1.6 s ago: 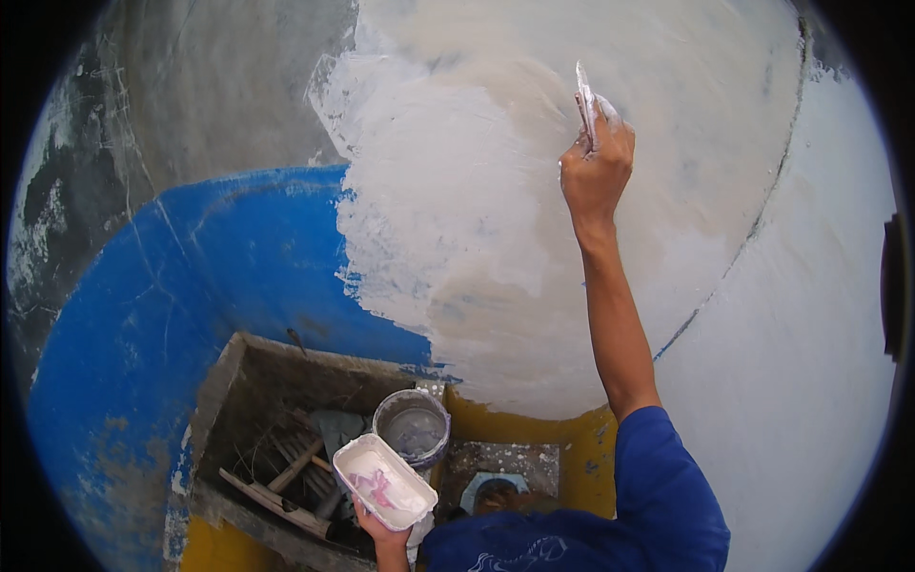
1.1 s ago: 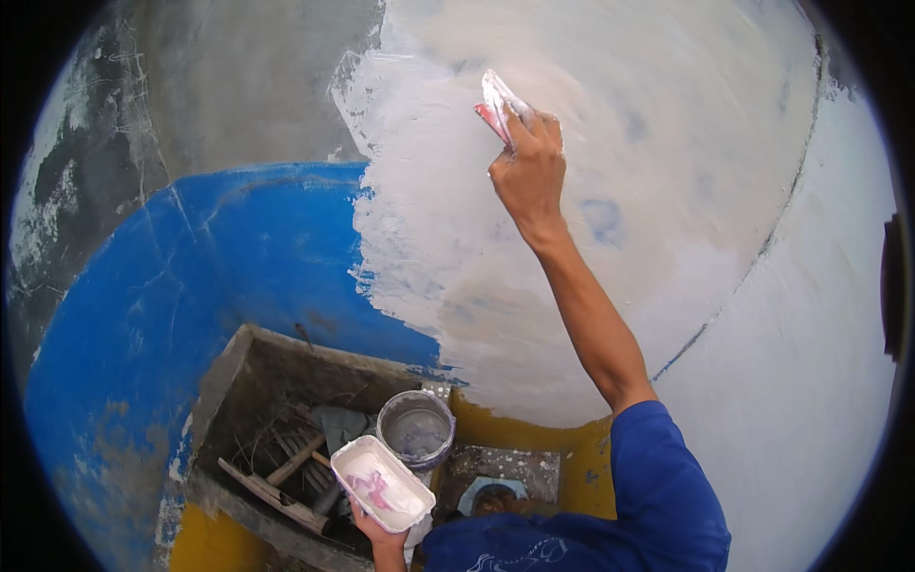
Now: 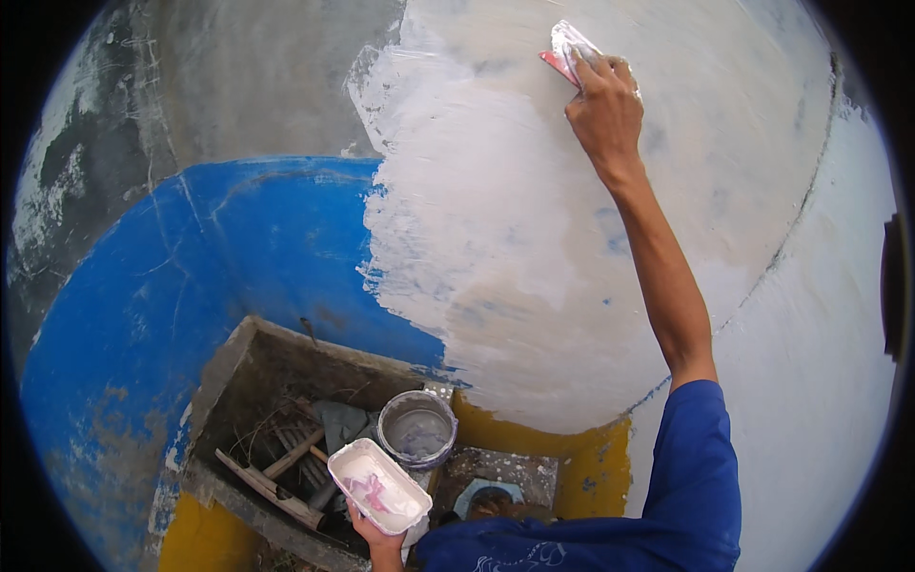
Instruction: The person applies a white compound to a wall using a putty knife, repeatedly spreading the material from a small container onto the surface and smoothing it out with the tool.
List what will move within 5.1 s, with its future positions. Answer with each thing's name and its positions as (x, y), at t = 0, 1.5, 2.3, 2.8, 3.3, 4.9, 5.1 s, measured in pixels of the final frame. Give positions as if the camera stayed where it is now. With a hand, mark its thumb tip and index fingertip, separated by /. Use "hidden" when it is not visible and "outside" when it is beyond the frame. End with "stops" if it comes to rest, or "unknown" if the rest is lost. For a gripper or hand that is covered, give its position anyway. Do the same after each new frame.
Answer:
red-handled putty knife: (583, 61) (542, 140) (671, 81) (650, 32) (545, 62) (485, 463) (500, 461)
pink rectangular putty container: (379, 486) (386, 484) (389, 481) (389, 482) (390, 482) (473, 461) (489, 455)
right hand: (581, 93)/(568, 57) (553, 175)/(537, 135) (664, 118)/(659, 78) (637, 69)/(627, 31) (554, 97)/(535, 60) (496, 476)/(497, 456) (508, 475)/(509, 454)

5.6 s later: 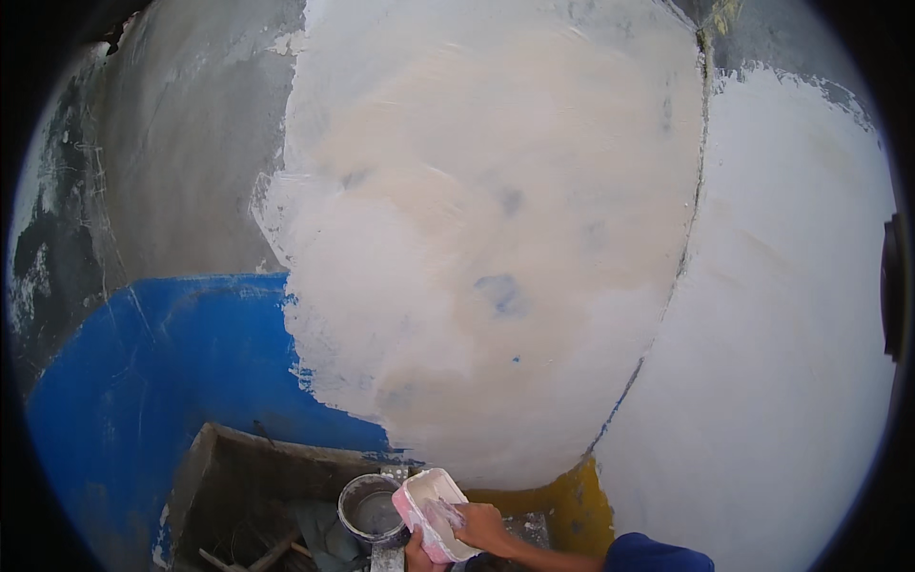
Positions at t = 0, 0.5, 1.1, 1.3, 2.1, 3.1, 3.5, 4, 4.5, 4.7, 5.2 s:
red-handled putty knife: (445, 521) (446, 476) (439, 496) (423, 505) (466, 499) (473, 492) (494, 491) (545, 396) (544, 368) (545, 345) (532, 411)
pink rectangular putty container: (437, 516) (417, 501) (418, 500) (420, 501) (441, 502) (435, 500) (446, 495) (445, 501) (431, 508) stops
left hand: (413, 519)/(430, 507) (378, 508)/(405, 487) (383, 509)/(403, 487) (387, 511)/(407, 490) (408, 506)/(429, 491) (401, 505)/(422, 487) (411, 496)/(436, 480) (411, 503)/(436, 489) (399, 510)/(423, 495) stops
right hand: (455, 526)/(450, 509) (445, 487)/(444, 473) (442, 505)/(435, 484) (436, 515)/(429, 496) (471, 487)/(465, 484) (489, 502)/(486, 492) (504, 488)/(505, 489) (554, 396)/(547, 395) (552, 360)/(551, 371) (552, 334)/(553, 346) (537, 411)/(532, 412)

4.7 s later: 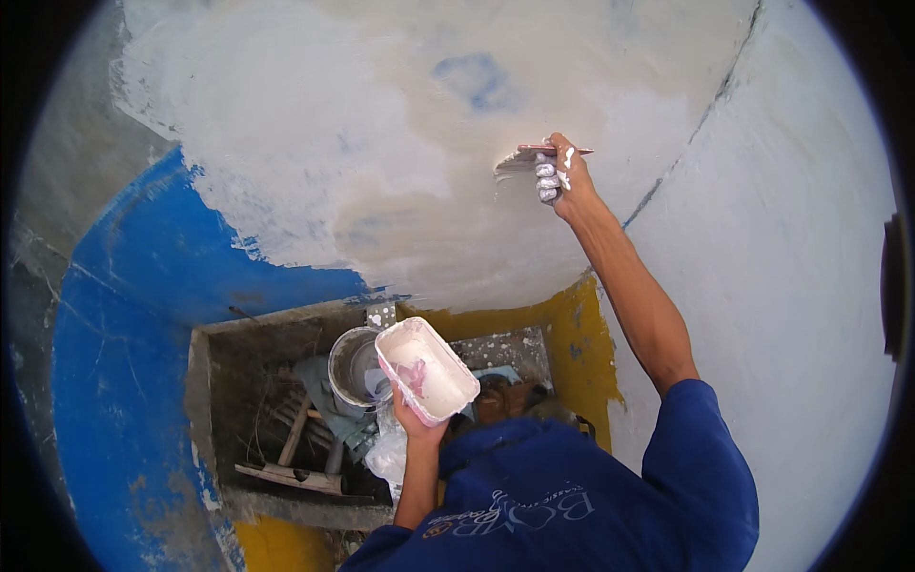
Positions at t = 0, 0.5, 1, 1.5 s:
red-handled putty knife: (538, 157) (524, 236) (522, 199) (553, 179)
right hand: (546, 143)/(549, 159) (530, 236)/(523, 237) (527, 203)/(525, 206) (565, 189)/(555, 188)

